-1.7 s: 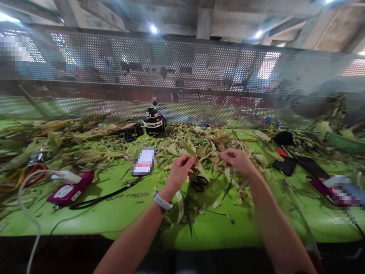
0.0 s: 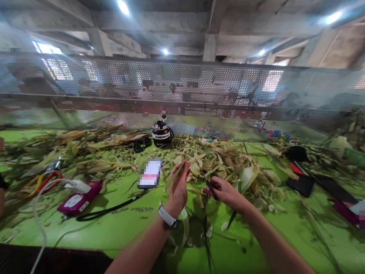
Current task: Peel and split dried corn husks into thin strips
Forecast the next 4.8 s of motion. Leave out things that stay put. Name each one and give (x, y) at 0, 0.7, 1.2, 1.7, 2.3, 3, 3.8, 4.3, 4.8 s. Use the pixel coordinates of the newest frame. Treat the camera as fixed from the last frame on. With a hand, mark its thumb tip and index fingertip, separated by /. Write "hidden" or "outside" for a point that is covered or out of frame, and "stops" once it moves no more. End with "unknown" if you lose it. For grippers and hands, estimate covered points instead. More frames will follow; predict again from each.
black scissors: (210, 187) (211, 187) (209, 183) (216, 180) (232, 191) (231, 193) (219, 189) hidden hidden
pale green corn husk piece: (177, 174) (179, 177) (180, 173) (183, 167) (205, 197) (205, 201) (203, 181) (203, 182) (203, 175)
left hand: (187, 165)/(187, 162) (190, 170)/(190, 166) (192, 167)/(189, 166) (195, 167)/(194, 165) (209, 212)/(213, 211) (208, 221)/(211, 220) (208, 183)/(204, 182) (207, 178)/(201, 185) (203, 181)/(204, 178)
right hand: (202, 190)/(210, 191) (202, 186)/(210, 190) (202, 184)/(209, 189) (208, 180)/(215, 185) (227, 200)/(231, 195) (229, 202)/(235, 197) (220, 187)/(217, 180) (212, 189)/(205, 189) (214, 187)/(208, 188)

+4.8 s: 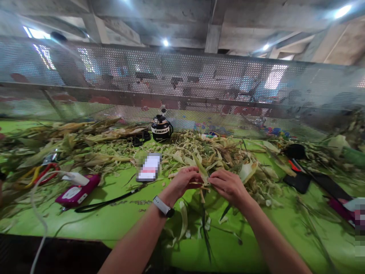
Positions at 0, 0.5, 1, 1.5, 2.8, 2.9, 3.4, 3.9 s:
left hand: (202, 176)/(203, 173) (205, 177)/(203, 177) (207, 175)/(203, 175) (205, 171)/(201, 171) (211, 178)/(208, 183) (212, 182)/(209, 184) (211, 180)/(208, 179) (207, 177)/(204, 178)
right hand: (213, 182)/(207, 184) (211, 183)/(206, 185) (211, 181)/(205, 180) (209, 177)/(206, 177) (208, 179)/(210, 170) (208, 178)/(209, 170) (209, 177)/(209, 168) (211, 176)/(209, 171)

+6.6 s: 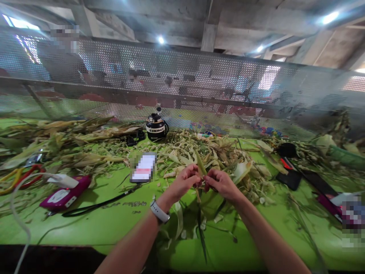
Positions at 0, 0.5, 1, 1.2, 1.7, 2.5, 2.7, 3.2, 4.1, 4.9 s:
right hand: (204, 177)/(207, 182) (203, 176)/(208, 184) (204, 175)/(209, 182) (206, 173)/(210, 179) (207, 178)/(203, 178) (204, 174)/(206, 174) (204, 175)/(207, 175) (204, 174)/(208, 172) (203, 176)/(209, 182) (206, 177)/(203, 176)

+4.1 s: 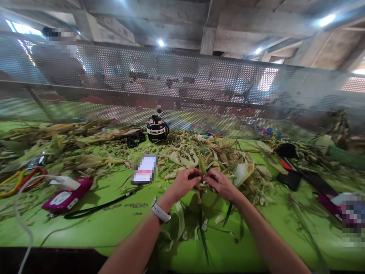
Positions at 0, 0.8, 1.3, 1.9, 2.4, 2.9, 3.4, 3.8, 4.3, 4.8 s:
right hand: (204, 177)/(210, 183) (206, 178)/(204, 177) (207, 178)/(202, 178) (207, 175)/(203, 177) (205, 174)/(207, 173) (205, 175)/(205, 179) (206, 176)/(208, 181) (206, 176)/(207, 182) (206, 177)/(205, 178) (207, 175)/(205, 176)

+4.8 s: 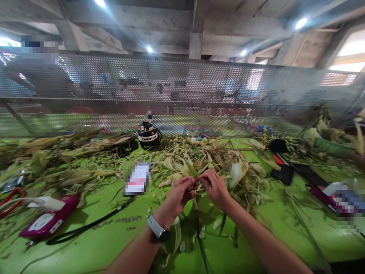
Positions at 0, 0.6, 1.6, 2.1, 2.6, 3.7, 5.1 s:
left hand: (198, 182)/(195, 182) (198, 181)/(195, 182) (200, 185)/(200, 188) (201, 182)/(199, 180) (196, 182)/(192, 181) (201, 182)/(196, 183) (202, 182)/(199, 184)
right hand: (201, 179)/(199, 180) (201, 180)/(199, 179) (201, 180)/(196, 175) (201, 179)/(199, 175) (200, 181)/(198, 181) (201, 179)/(200, 171) (201, 178)/(202, 171)

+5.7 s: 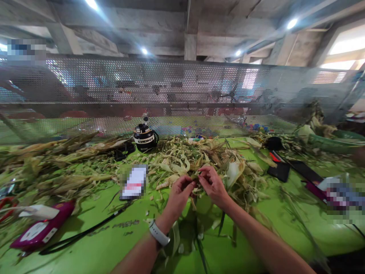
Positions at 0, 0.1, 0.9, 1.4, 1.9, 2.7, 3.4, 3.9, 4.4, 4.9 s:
right hand: (200, 177)/(199, 172) (200, 177)/(199, 172) (198, 180)/(198, 174) (200, 179)/(199, 175) (197, 182)/(197, 182) (200, 177)/(198, 173) (200, 176)/(199, 174) (199, 177)/(199, 176) (197, 179)/(195, 177) (195, 178)/(196, 183)

